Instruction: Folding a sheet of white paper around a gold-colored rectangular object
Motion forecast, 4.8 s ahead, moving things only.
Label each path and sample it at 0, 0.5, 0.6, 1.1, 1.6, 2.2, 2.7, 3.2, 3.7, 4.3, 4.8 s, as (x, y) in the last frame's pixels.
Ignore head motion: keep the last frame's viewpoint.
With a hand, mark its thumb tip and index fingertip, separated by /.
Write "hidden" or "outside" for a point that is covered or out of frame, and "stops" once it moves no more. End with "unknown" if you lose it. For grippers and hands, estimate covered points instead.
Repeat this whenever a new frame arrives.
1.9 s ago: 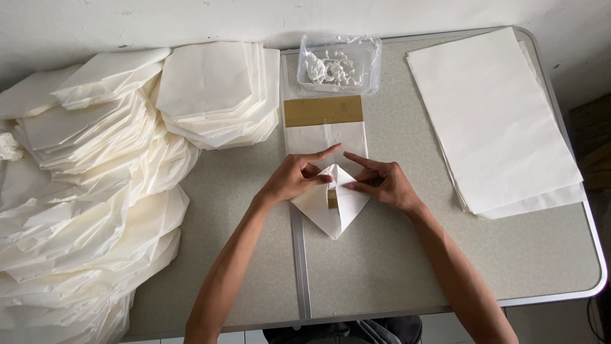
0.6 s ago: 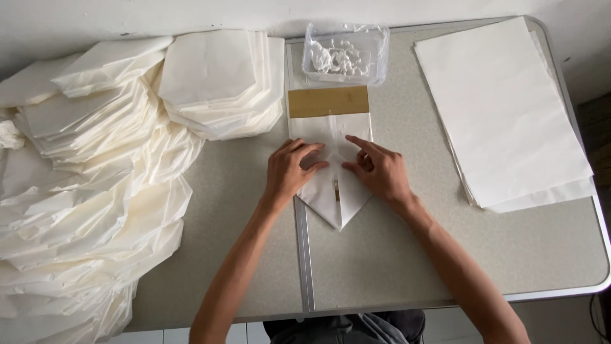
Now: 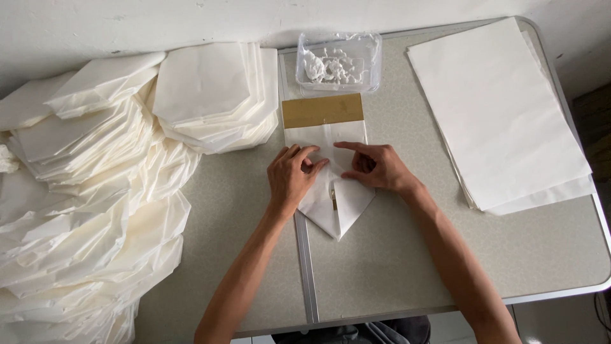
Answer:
left hand: (327, 161)/(317, 150) (326, 157)/(324, 156) (324, 156)/(323, 159) (301, 212)/(299, 199) (303, 206)/(294, 202) (302, 204)/(293, 201) (302, 202)/(291, 202) (310, 199)/(306, 182) (327, 178)/(312, 155) (333, 163)/(315, 147) (331, 164)/(316, 147)
right hand: (342, 177)/(338, 145) (346, 184)/(339, 151) (348, 196)/(340, 153) (353, 196)/(343, 151) (370, 200)/(359, 159) (374, 191)/(366, 153) (369, 197)/(359, 163) (359, 196)/(357, 155) (343, 173)/(351, 133) (343, 179)/(355, 122) (347, 171)/(359, 118)

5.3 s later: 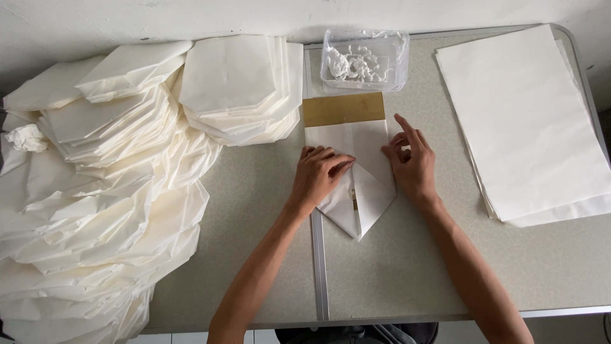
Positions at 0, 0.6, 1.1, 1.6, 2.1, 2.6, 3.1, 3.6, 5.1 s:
left hand: (352, 163)/(353, 159) (352, 163)/(352, 160) (351, 161)/(351, 159) (349, 163)/(351, 160) (340, 182)/(347, 142) (350, 182)/(349, 137) (342, 169)/(343, 137) (347, 164)/(345, 139) (347, 162)/(350, 160)
right hand: (386, 148)/(398, 117) (376, 154)/(381, 119) (375, 164)/(380, 127) (369, 176)/(358, 148) (366, 179)/(365, 134) (353, 178)/(380, 117) (364, 172)/(383, 111) (355, 158)/(382, 111) (374, 177)/(359, 138)

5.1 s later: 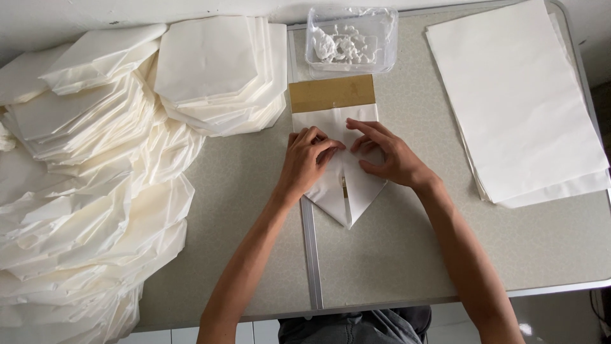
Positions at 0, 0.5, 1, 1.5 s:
left hand: (337, 149)/(340, 147) (338, 147)/(340, 147) (336, 150)/(334, 149) (336, 163)/(344, 149)
right hand: (364, 164)/(348, 123) (358, 183)/(346, 135) (347, 232)/(331, 149) (338, 200)/(367, 122)

